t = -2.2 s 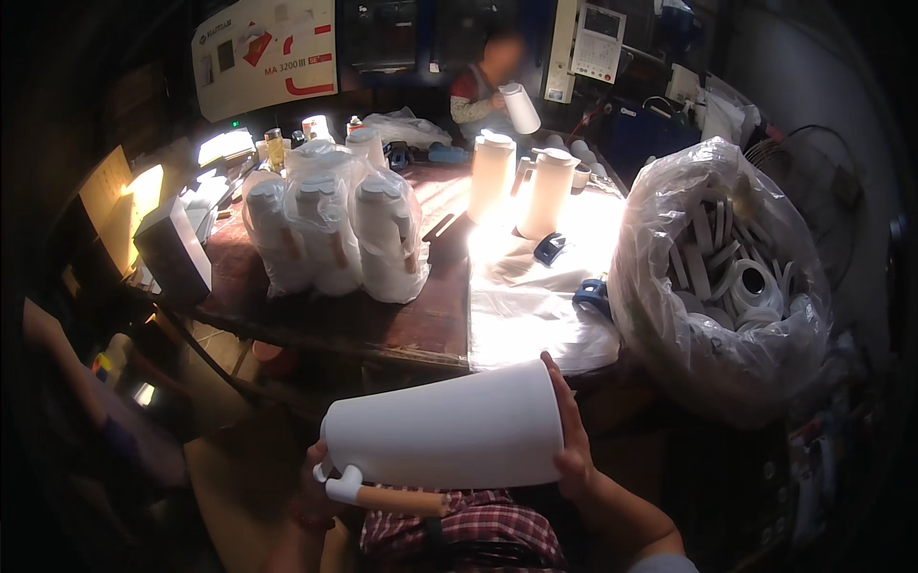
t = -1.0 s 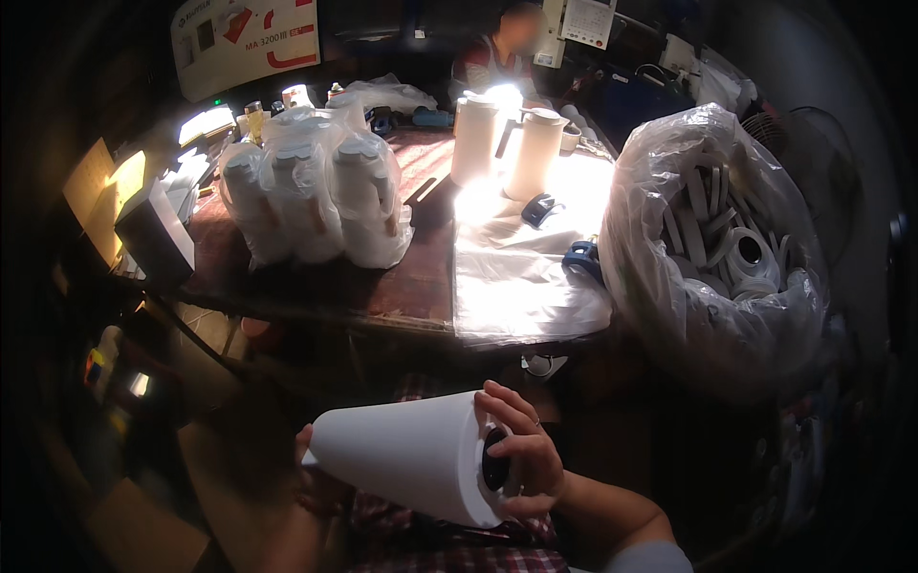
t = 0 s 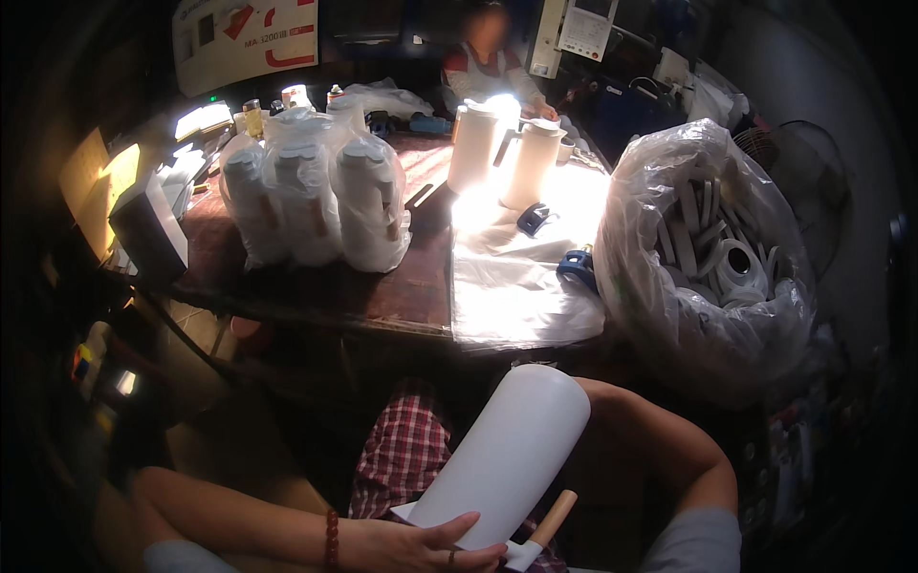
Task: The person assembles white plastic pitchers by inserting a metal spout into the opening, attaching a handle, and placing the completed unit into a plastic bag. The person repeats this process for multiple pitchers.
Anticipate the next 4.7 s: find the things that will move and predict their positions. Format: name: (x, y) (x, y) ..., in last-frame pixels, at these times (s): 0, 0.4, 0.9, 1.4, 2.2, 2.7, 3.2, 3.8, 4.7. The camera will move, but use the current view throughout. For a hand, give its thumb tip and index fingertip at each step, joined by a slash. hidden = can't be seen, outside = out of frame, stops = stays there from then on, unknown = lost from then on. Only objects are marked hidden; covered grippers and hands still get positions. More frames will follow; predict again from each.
white pitcher with wooden handle: (502, 461) (456, 442) (440, 449) (461, 446) (442, 427) (441, 433) (441, 433) (408, 436) (284, 232)
clear plastic bag: hidden hidden hidden hidden (528, 285) (458, 291) (439, 364) (410, 430) (286, 241)
left hand: outside (353, 489)/(345, 409) (306, 438)/(348, 424) (373, 544)/(336, 455) (431, 373)/(438, 378) (451, 349)/(454, 363) (387, 416)/(385, 416) (386, 534)/(396, 530) (320, 301)/(279, 272)
right hand: (527, 406)/(517, 418) (534, 421)/(520, 426) (507, 454)/(511, 441) (516, 403)/(501, 404) (531, 318)/(541, 314) (466, 331)/(461, 346) (495, 395)/(492, 410) (478, 499)/(458, 483) (291, 251)/(292, 245)

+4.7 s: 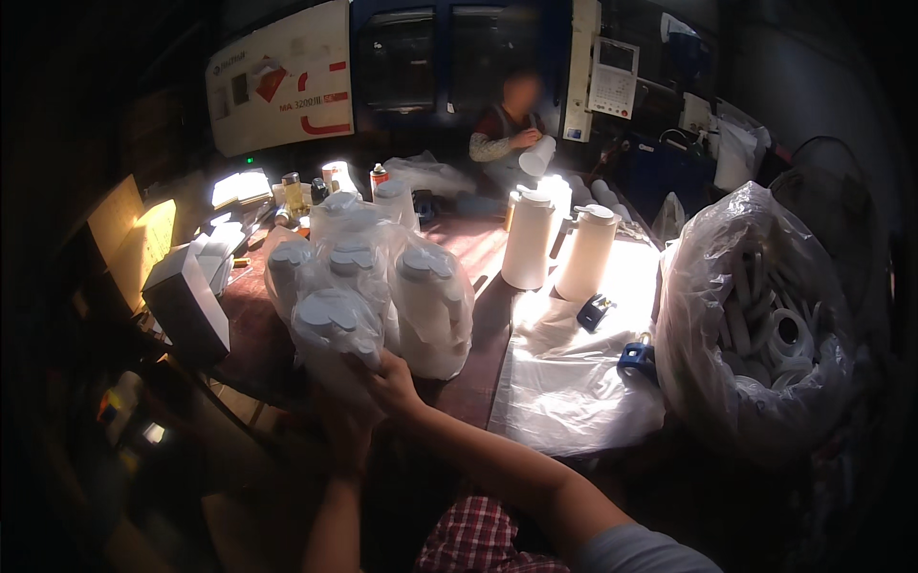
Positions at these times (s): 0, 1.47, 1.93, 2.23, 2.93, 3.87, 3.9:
white pitcher with wooden handle: (340, 344) (311, 300) stops
white pitcher with wooden handle: (587, 254) (579, 253) (557, 458) (558, 540) (512, 551) (463, 532) (462, 531)
clear plastic bag: (340, 348) (312, 304) stops
left hand: (376, 406)/(332, 376) (358, 413)/(312, 393) (525, 423)/(475, 389) (510, 451)/(502, 477) (470, 470)/(467, 503) (448, 466)/(444, 447) (451, 466)/(445, 447)
right hand: (348, 363)/(347, 353) (601, 220)/(601, 212) (629, 450)/(611, 450) (644, 549)/(666, 527) (654, 572)/(663, 559) outside outside

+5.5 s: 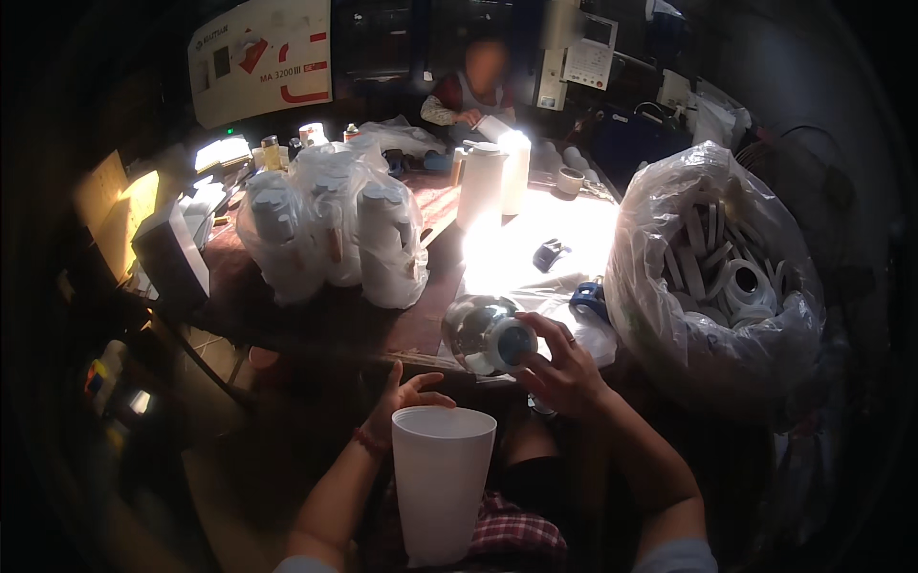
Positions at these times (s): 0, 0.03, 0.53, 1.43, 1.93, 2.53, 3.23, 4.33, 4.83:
shiny silver flask liner: (482, 334) (461, 336) (410, 342) (433, 352) (471, 344) (467, 347) (447, 344) (439, 340) (434, 343)
small white sealing ring: (512, 344) (490, 348) (427, 391) hidden hidden hidden (461, 390) (469, 360) (461, 359)
left hand: (389, 367)/(436, 385) (388, 362)/(441, 379) (381, 353)/(435, 351) (398, 361)/(447, 358) (436, 356)/(483, 349) (429, 362)/(464, 353) (416, 360)/(443, 347) (402, 355)/(457, 348) (401, 351)/(453, 345)
right hand: (522, 376)/(524, 360) (499, 374)/(497, 357) (460, 409)/(439, 399) (477, 451)/(463, 452) (462, 492)/(450, 489) (454, 494)/(441, 491) (496, 416)/(483, 395) (488, 364)/(488, 356) (463, 389)/(460, 355)

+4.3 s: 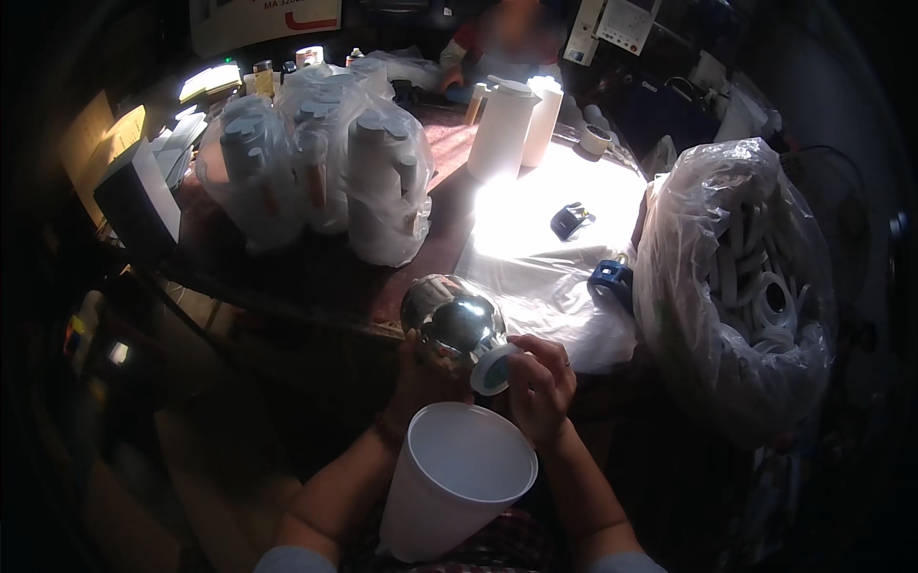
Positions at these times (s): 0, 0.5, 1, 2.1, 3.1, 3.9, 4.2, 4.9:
white pitcher with wooden handle: (456, 483) (456, 483) (456, 483) (456, 483) (486, 482) (491, 494) (483, 490) (514, 466)
shiny silver flask liner: (453, 325) (446, 324) (448, 321) (503, 341) (561, 400) (575, 452) (571, 454) (531, 445)
small white sealing ring: (495, 370) (483, 364) hidden (507, 411) hidden hidden hidden hidden
left hand: (402, 331)/(471, 330) (401, 325)/(465, 322) (405, 325)/(471, 323) (467, 315)/(521, 336) (531, 403)/(549, 391) (421, 524)/(413, 489) (406, 500)/(413, 493) (436, 506)/(392, 399)
right hand: (510, 360)/(514, 355) (475, 386)/(478, 348) (462, 391)/(442, 365) (525, 283)/(498, 286) (600, 377)/(580, 359) (585, 463)/(581, 436) (567, 479)/(566, 442) (573, 492)/(570, 442)

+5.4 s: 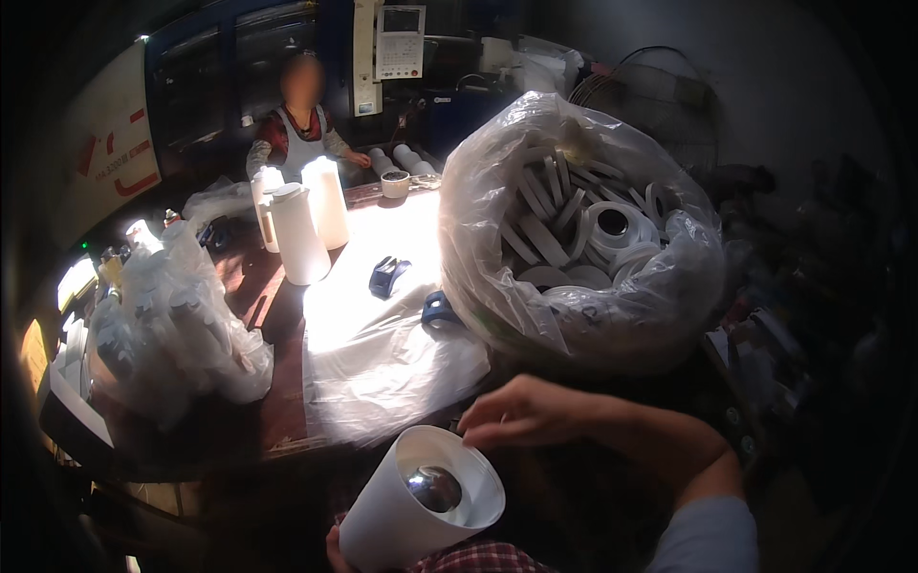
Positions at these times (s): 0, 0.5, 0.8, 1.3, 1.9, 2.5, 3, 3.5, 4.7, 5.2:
white pitcher with wooden handle: (416, 501) (396, 497) (381, 475) (378, 518) (375, 537) (384, 537) (390, 532) (387, 556) (376, 548) (371, 551)
shiny silver flask liner: (432, 488) (387, 492) (390, 456) hidden hidden hidden hidden hidden hidden hidden
round white base cap with black center: (612, 225) (618, 224) (555, 247) (426, 477) (423, 507) (480, 476) (478, 473) (466, 552) (455, 540) (411, 554)
left hand: (330, 525)/(356, 513) (314, 512)/(345, 499) (311, 518)/(344, 498) (310, 552)/(338, 526) (308, 551)/(338, 532) outside/(263, 521) outside/(283, 528) (283, 541)/(320, 522) outside/(315, 546) (283, 554)/(324, 540)
right hand: (474, 440)/(464, 436) (610, 246)/(607, 230) (579, 236)/(581, 199) (409, 453)/(392, 421) (427, 535)/(403, 457) (480, 452)/(438, 460) (475, 442)/(433, 450) outside/(453, 564) outside/(435, 493) (459, 550)/(434, 567)

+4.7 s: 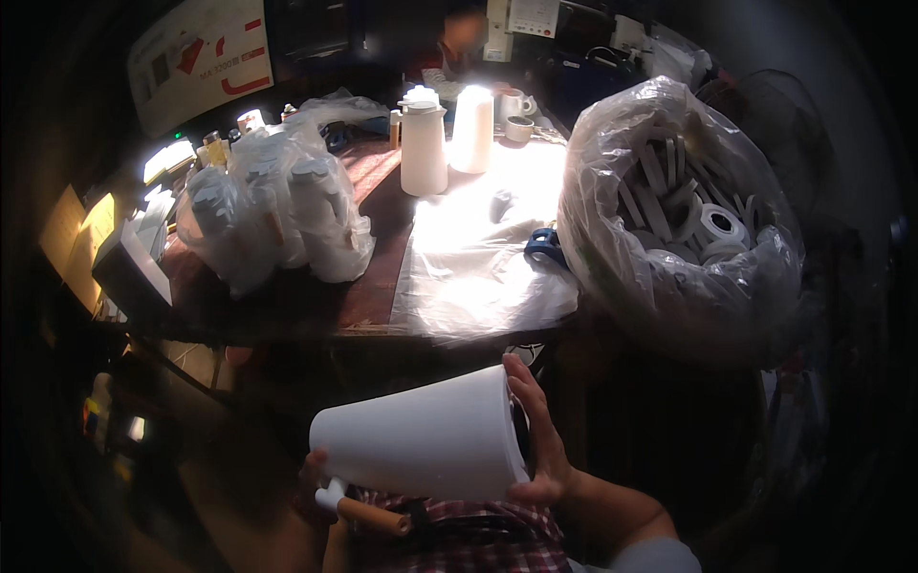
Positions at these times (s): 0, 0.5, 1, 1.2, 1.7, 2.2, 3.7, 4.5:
white pitcher with wooden handle: (422, 437) (408, 445) (438, 467) (444, 433) (434, 410) (416, 446) (406, 454) (288, 300)
round white base cap with black center: (518, 427) (461, 442) (520, 461) (559, 409) (495, 333) (412, 369) hidden hidden
clear plastic bag: hidden hidden hidden hidden hidden (475, 283) (408, 439) (265, 290)
left hand: (318, 450)/(352, 431) (315, 433)/(361, 429) (335, 454)/(374, 449) (360, 485)/(343, 415) (419, 508)/(362, 450) (355, 436)/(342, 411) (372, 549)/(372, 546) (303, 356)/(235, 331)
right hand: (504, 494)/(513, 378) (503, 455)/(479, 461) (518, 472)/(526, 447) (534, 402)/(526, 418) (500, 328)/(490, 347) (432, 360)/(438, 380) (488, 497)/(470, 479) (298, 302)/(302, 316)

